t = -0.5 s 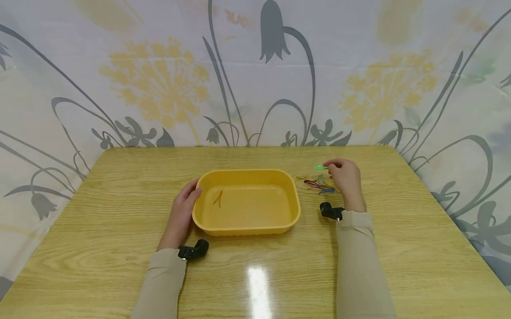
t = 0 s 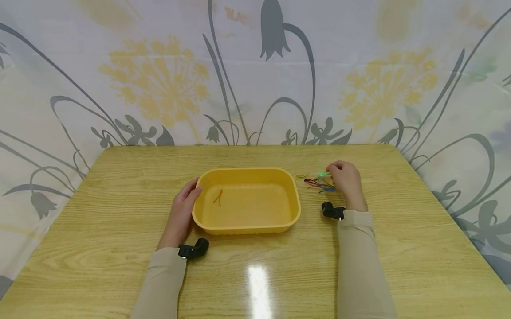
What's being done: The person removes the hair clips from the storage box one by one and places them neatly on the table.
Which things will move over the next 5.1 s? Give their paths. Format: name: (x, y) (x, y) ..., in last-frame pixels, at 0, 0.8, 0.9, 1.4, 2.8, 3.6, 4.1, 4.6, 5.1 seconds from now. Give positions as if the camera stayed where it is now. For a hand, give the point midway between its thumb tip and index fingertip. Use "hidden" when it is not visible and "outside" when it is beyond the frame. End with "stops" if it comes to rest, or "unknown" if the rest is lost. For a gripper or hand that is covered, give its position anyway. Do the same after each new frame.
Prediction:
right hand: (331, 166) (333, 169) (333, 169) (335, 171) (329, 162) (309, 163) (298, 166) (293, 164) (286, 163)

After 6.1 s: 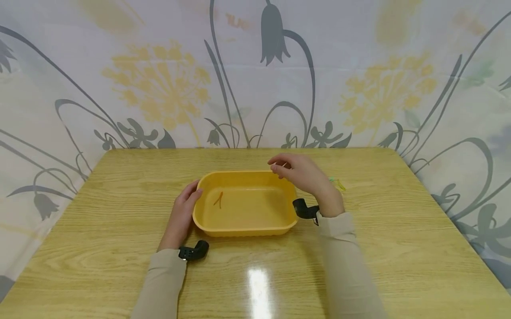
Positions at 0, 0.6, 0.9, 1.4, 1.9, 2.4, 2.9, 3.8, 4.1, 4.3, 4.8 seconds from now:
orange hair clip: (220, 199) (220, 199) (220, 199) (220, 199) (220, 199) (220, 199) (225, 203) (226, 194) (229, 193) (231, 193) (238, 191)
right hand: (271, 166) (253, 174) (247, 178) (235, 186) (227, 194) (224, 200) (227, 205) (231, 201) (233, 200) (235, 201) (242, 196)

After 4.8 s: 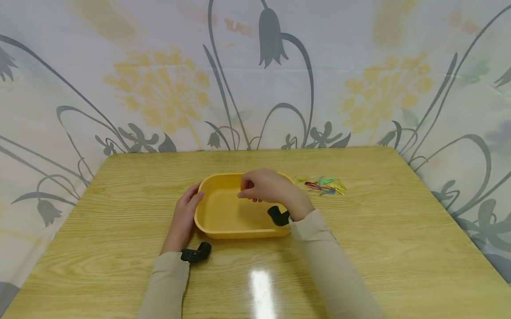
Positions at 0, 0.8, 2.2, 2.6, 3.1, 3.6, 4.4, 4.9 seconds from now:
orange hair clip: (240, 192) (242, 184) (259, 169) (270, 172) (283, 166) (292, 167) (302, 176) (303, 180)
right hand: (244, 197) (247, 190) (265, 177) (276, 174) (290, 170) (298, 168) (309, 177) (310, 181)

